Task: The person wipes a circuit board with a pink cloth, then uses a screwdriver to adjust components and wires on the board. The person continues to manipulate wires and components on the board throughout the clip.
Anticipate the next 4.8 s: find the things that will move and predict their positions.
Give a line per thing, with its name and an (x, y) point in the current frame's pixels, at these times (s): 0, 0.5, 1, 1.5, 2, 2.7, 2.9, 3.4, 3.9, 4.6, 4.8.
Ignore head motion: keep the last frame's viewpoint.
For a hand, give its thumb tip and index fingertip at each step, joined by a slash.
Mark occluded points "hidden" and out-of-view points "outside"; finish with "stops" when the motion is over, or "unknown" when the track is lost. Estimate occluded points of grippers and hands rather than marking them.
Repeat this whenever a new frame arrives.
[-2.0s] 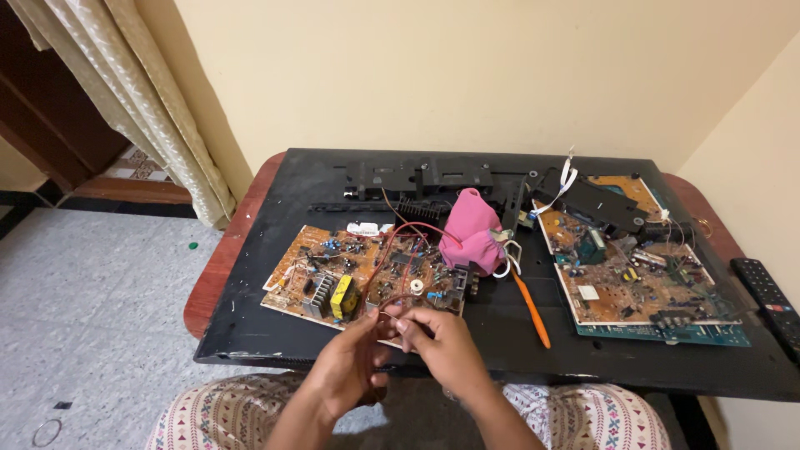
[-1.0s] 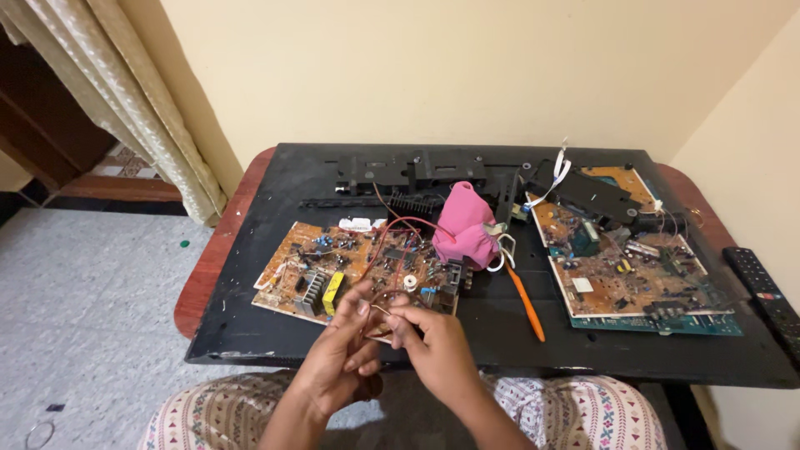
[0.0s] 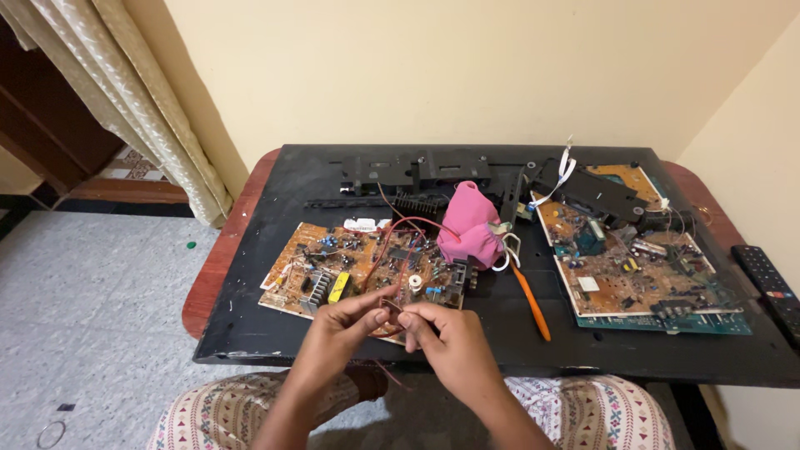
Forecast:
red wires: (381, 319) (392, 322) (398, 324) (401, 327) (401, 328) (401, 328) (412, 333) (397, 324) stops
thin red and black tool with cream tips: (399, 309) (425, 306) (421, 300) (425, 307) (430, 294) (496, 300) (504, 293) (526, 271) (496, 265) (406, 308) (407, 309)
left hand: (383, 314)/(392, 290) (386, 304)/(381, 290) (398, 304)/(387, 285) (398, 312)/(397, 296) (391, 306)/(380, 270) (364, 351)/(362, 297) (403, 356)/(396, 303) (400, 262)/(411, 246) (382, 270)/(386, 265) (374, 304)/(376, 295) (376, 307)/(381, 302)
right hand: (407, 317)/(400, 317) (431, 312)/(424, 301) (431, 310)/(424, 295) (433, 313)/(419, 300) (442, 294)/(425, 291) (499, 313)/(501, 300) (503, 309)/(511, 295) (517, 275)/(520, 266) (492, 275)/(491, 258) (411, 317)/(405, 308) (413, 318)/(407, 307)

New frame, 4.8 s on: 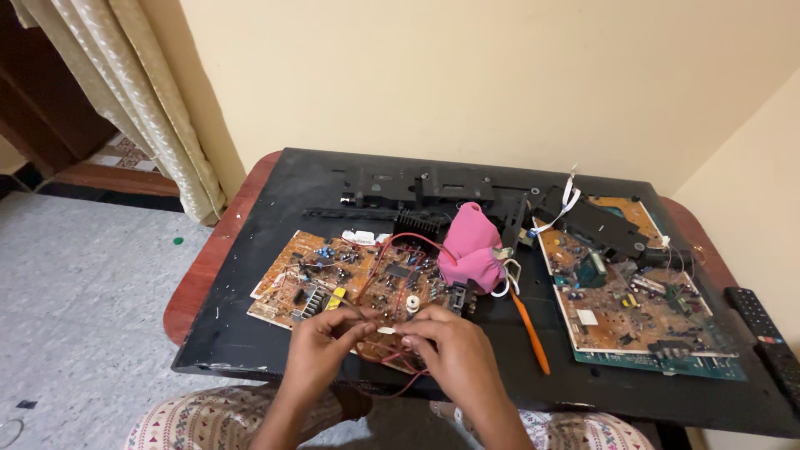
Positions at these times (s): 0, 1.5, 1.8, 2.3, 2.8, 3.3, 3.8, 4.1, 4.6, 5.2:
pink cloth: (471, 250) (471, 250) (471, 250) (471, 250) (471, 250) (471, 250) (471, 250) (471, 250) (471, 250) (524, 210)
red wires: (388, 355) (388, 355) (388, 355) (408, 355) stops
thin red and black tool with cream tips: (400, 331) (425, 311) (426, 312) (427, 326) (421, 320) (447, 299) (500, 323) (511, 337) stops
left hand: (368, 325)/(373, 320) (381, 296)/(382, 293) (387, 306)/(395, 296) (402, 340)/(389, 320) (394, 319)/(393, 314) (382, 313)/(378, 311) (378, 315)/(383, 311) (363, 312)/(349, 287) (386, 359)/(395, 298) (289, 333)/(271, 296)
right hand: (406, 340)/(400, 329) (410, 320)/(411, 301) (418, 318)/(419, 308) (417, 334)/(420, 320) (423, 324)/(417, 314) (452, 300)/(449, 293) (502, 339)/(501, 324) (505, 312)/(516, 278) (481, 299)/(499, 266) (532, 220)/(545, 198)

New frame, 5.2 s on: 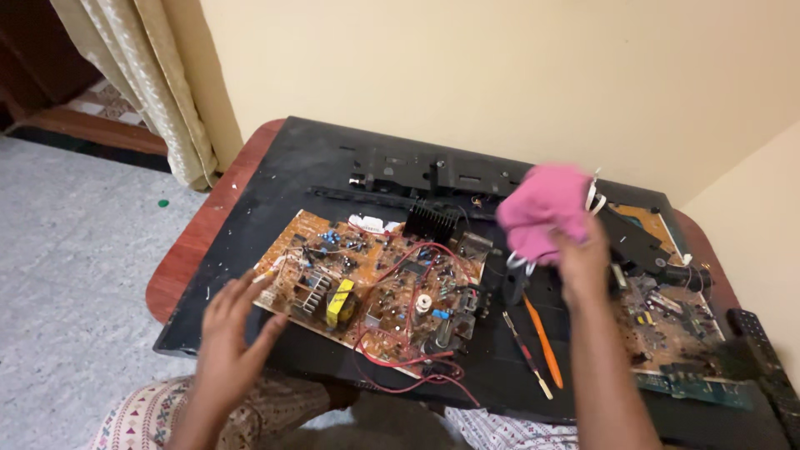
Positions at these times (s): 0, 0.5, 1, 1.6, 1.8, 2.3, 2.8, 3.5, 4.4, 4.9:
pink cloth: (545, 212) (625, 272) (633, 289) stops
orange toothbrush: (541, 337) (541, 337) (541, 337) (577, 309) (542, 317) (510, 320) (615, 328) (574, 308) (770, 382) outside
brown circuit board with yellow transformer: (369, 288) (369, 288) (370, 289) (387, 301) (401, 300) (412, 296) (417, 296) stops
red wires: (406, 359) (406, 359) (406, 359) (406, 359) (406, 359) (484, 355) (524, 347) (457, 328) (602, 351) (600, 372)
left hand: (285, 320)/(267, 278) (281, 322)/(254, 284) (291, 308)/(252, 272) (329, 332)/(273, 307) (347, 335)/(292, 310) (437, 367)/(396, 290) (455, 327)/(459, 299) (499, 369)/(545, 331) (569, 316)/(617, 271) (568, 274)/(552, 232)
right hand: (550, 222)/(566, 201) (646, 293)/(665, 277) (551, 319)/(558, 303) (575, 316)/(582, 296) (540, 336)/(544, 311) (474, 349)/(507, 299) (541, 336)/(574, 299) (512, 318)/(543, 291) (662, 341)/(649, 332) (687, 348)/(694, 327)

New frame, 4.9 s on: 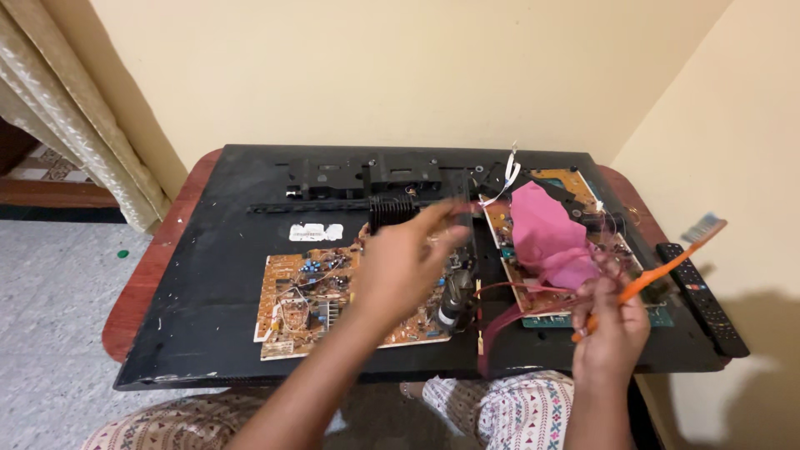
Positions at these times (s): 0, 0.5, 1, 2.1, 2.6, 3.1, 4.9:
orange toothbrush: (648, 280) (617, 335) (660, 362) (728, 366) (686, 303) (476, 269) hidden
red wires: (512, 315) (521, 312) (579, 307) (554, 321) (499, 279) stops
left hand: (467, 234)/(454, 201) (407, 269)/(424, 243) (397, 251)/(371, 219) (526, 342)/(515, 290) (509, 380)/(510, 342) (468, 417)/(483, 400) (405, 395)/(405, 362)
right hand: (602, 282)/(607, 263) (617, 311)/(609, 302) (641, 344)/(657, 344) (713, 370)/(730, 362) (670, 339)/(684, 320) (491, 309)/(493, 277) unknown

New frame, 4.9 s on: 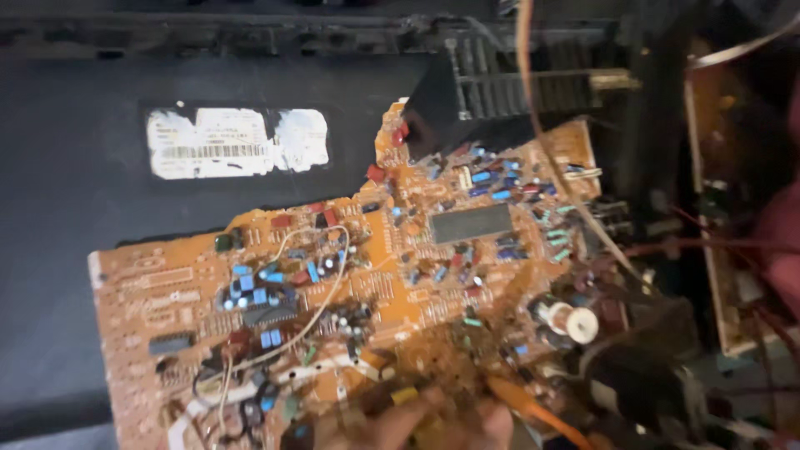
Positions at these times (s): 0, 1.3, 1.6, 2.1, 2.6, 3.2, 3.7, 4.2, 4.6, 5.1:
orange toothbrush: hidden (511, 300) (479, 321) (463, 323) (458, 327) (465, 309) (478, 289) (452, 335) (386, 414) (401, 381)
left hand: (469, 445)/(471, 399) (173, 266)/(122, 224) (164, 262)/(118, 221) (162, 261)/(120, 220) (164, 259)/(121, 221) (210, 276)/(155, 229) (186, 353)/(148, 295) (249, 319)/(224, 266) (233, 332)/(219, 273) (239, 327)/(216, 267)

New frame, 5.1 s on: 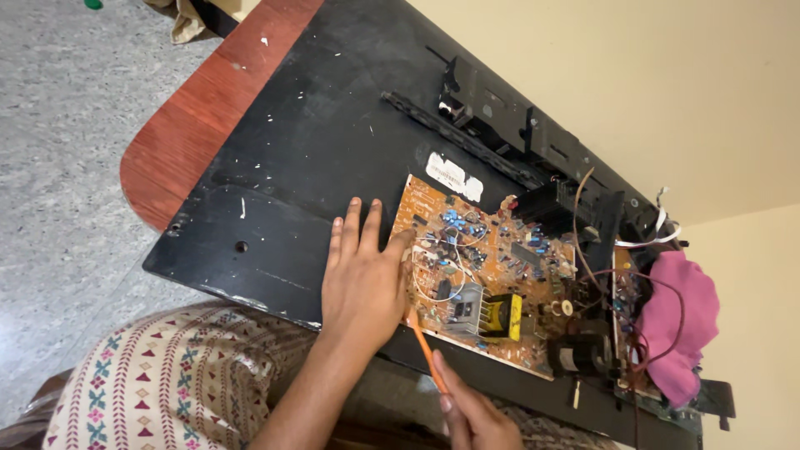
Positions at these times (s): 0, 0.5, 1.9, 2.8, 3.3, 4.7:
orange toothbrush: (430, 360) (430, 376) (305, 229) (329, 256) (350, 262) (332, 220)
left hand: (408, 258)/(409, 228) (404, 257)/(402, 214) (281, 260)/(299, 227) (297, 274)/(314, 249) (321, 284)/(333, 259) (304, 245)/(317, 219)
right hand: (444, 396)/(439, 350) (458, 413)/(454, 373) (412, 325)/(410, 298) (433, 329)/(431, 300) stops

